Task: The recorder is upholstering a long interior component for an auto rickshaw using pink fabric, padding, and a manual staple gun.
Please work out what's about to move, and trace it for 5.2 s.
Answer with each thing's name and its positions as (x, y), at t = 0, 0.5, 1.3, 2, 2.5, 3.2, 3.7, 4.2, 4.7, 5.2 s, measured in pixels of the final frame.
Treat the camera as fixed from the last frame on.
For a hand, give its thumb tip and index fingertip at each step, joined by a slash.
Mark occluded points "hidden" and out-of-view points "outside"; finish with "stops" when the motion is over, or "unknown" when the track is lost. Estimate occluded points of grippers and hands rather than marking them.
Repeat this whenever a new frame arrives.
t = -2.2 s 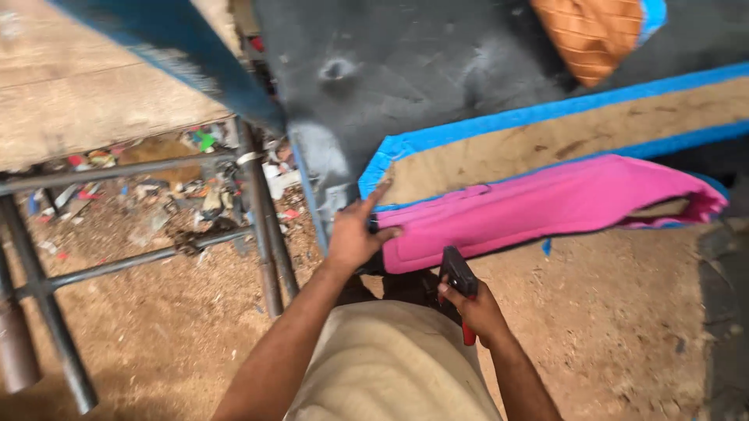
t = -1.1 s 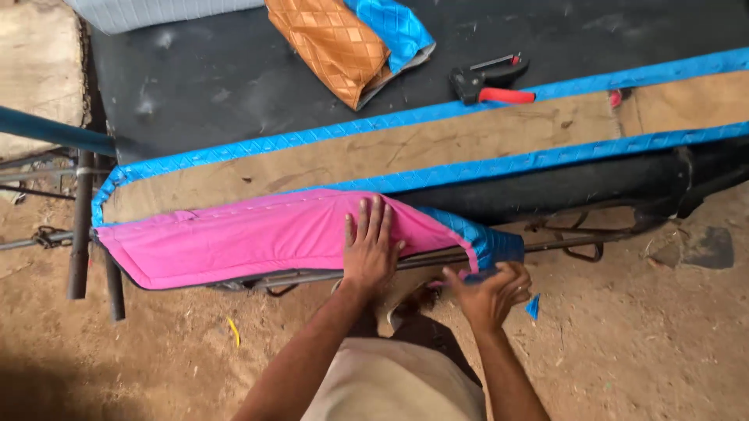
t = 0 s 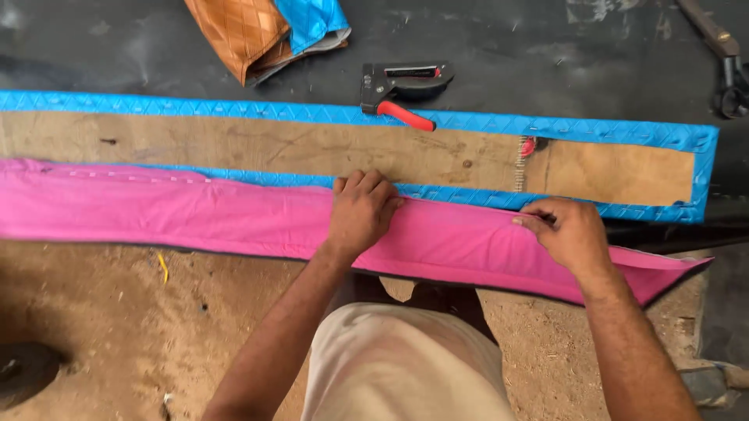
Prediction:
black staple gun with red handle: (404, 91) (404, 91) (404, 91) (404, 91) (404, 91) (351, 66) (500, 132) (551, 256) (558, 276) (538, 274)
pink padded fabric strip: (275, 220) (272, 221) (272, 219) (289, 228) (277, 224) (277, 208) (276, 209) (297, 222) (313, 225) (317, 234)
left hand: (400, 198)/(392, 194) (445, 224)/(459, 203) (457, 225)/(481, 193) (464, 222)/(484, 189) (473, 219)/(481, 182) (494, 229)/(505, 193) (489, 238)/(506, 202) (512, 248)/(526, 209) (481, 245)/(503, 210) (499, 257)/(519, 219)
right hand: (519, 216)/(527, 207) (495, 201)/(516, 195) (504, 199)/(530, 187) (671, 187)/(673, 187) (651, 180)/(656, 180) (371, 99)/(388, 51) (499, 202)/(504, 140) (534, 263)/(531, 264) (536, 279)/(536, 275) (530, 270)/(530, 273)

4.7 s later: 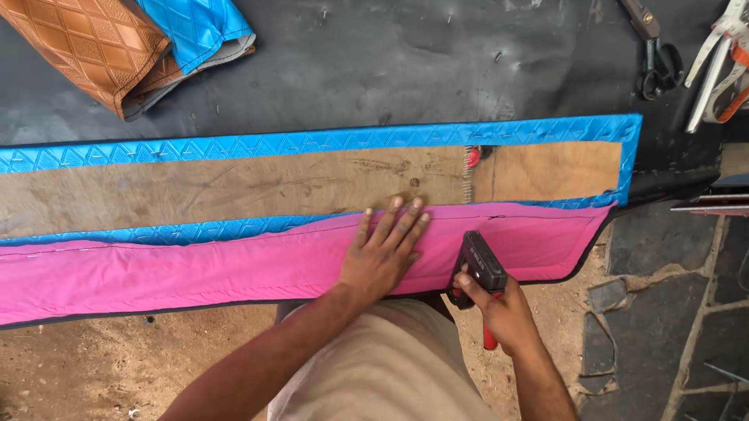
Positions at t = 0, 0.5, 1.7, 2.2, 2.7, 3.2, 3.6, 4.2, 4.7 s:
black staple gun with red handle: (481, 274) (466, 273) (382, 268) (362, 252) (364, 255) (363, 252) (349, 263) (351, 262) (294, 268)
pink padded fabric strip: (222, 272) (230, 279) (195, 271) (222, 266) (236, 260) (247, 252) (250, 255) (268, 255) (252, 256)
left hand: (407, 250)/(420, 212) (425, 257)/(436, 219) (335, 274)/(340, 226) (329, 269)/(334, 219) (321, 278)/(333, 226) (319, 284)/(336, 237) (307, 269)/(318, 229) (299, 270)/(309, 233) (267, 274)/(271, 242)
right hand: (462, 272)/(461, 268) (455, 264)/(455, 265) (375, 261)/(381, 271) (361, 246)/(365, 256) (361, 252)/(366, 264) (362, 246)/(366, 255) (350, 254)/(352, 261) (352, 253)/(359, 270) (302, 259)/(309, 274)

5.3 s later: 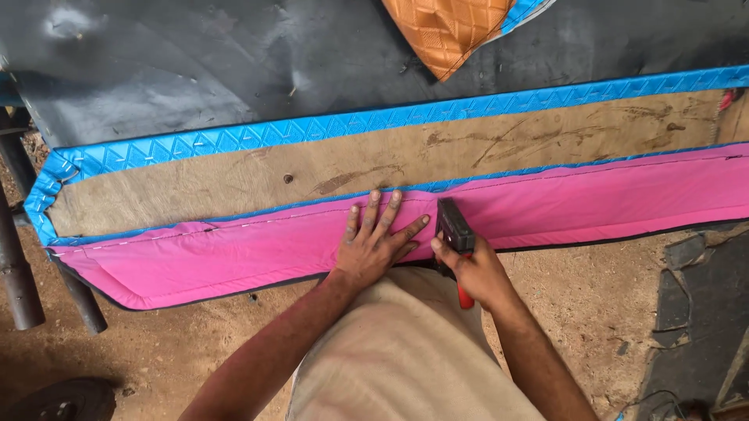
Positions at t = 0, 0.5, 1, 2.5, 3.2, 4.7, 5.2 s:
black staple gun with red handle: (456, 240) (453, 235) (579, 276) outside outside (748, 67) (745, 166)
pink padded fabric strip: (427, 226) (441, 218) (478, 215) (614, 194) (624, 197) (603, 190) (613, 179)
left hand: (415, 242)/(425, 215) (418, 243)/(417, 232) (492, 244)/(505, 196) (705, 110)/(707, 86) (694, 103)/(698, 95) (672, 135)/(682, 119) (692, 140)/(678, 130)
right hand: (436, 242)/(440, 244) (430, 237)/(438, 243) (544, 272)/(542, 265) (695, 114)/(707, 108) (679, 123)/(685, 118) (686, 101)/(724, 69) (700, 187)/(689, 184)

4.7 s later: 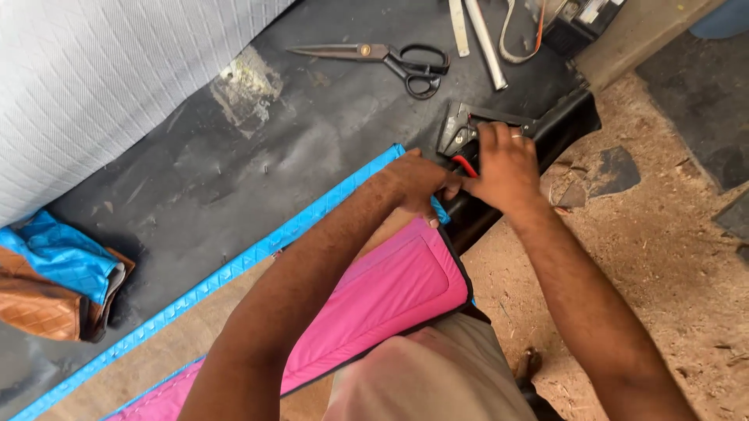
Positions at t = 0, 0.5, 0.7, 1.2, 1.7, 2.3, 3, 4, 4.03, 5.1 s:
black staple gun with red handle: (477, 136) (480, 267) (476, 254) (487, 277) (471, 261) (571, 267) (531, 210) (535, 214) (529, 211) (500, 210)
pink padded fabric strip: (316, 339) (338, 319) (338, 315) (341, 298) (364, 288) (275, 290) stops
left hand: (430, 231)/(440, 207) (449, 232)/(448, 216) (454, 229)/(452, 210) (469, 219)/(468, 204) (459, 215)/(456, 198) (464, 227)/(475, 193) (487, 233)/(498, 200) (475, 246)/(478, 206) stops
right hand: (458, 174)/(483, 126) (472, 283)/(481, 270) (461, 271)/(477, 263) (465, 283)/(475, 275) (449, 252)/(454, 264) (535, 274)/(537, 268) (510, 222)/(526, 223) (514, 224)/(529, 227) (510, 221)/(527, 224) (483, 220)/(495, 223)

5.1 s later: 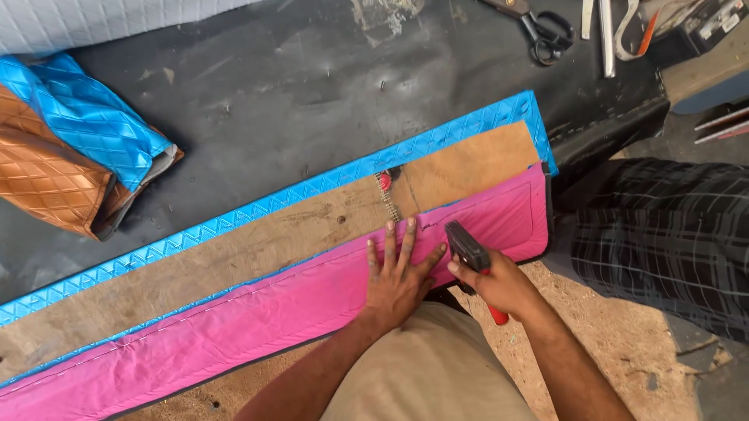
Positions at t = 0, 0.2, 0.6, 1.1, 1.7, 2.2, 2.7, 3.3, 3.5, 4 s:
black staple gun with red handle: (470, 256) (462, 243) (465, 246) (452, 244) (522, 229) (532, 228) (541, 209) (543, 152) (476, 110) hidden
left hand: (431, 285)/(444, 247) (432, 281)/(442, 245) (429, 276)/(442, 246) (426, 285)/(444, 260) (488, 224)/(468, 154) (482, 220)/(463, 148) (481, 211)/(460, 137) (448, 218)/(419, 148) (404, 262)/(376, 216) (249, 390)/(223, 390)
right hand: (450, 262)/(457, 265) (441, 250)/(456, 259) (447, 249)/(456, 255) (446, 251)/(459, 256) (504, 235)/(519, 249) (508, 231)/(512, 236) (518, 210)/(521, 212) (522, 161)/(529, 153) (460, 137)/(485, 100) (256, 269)/(242, 240)

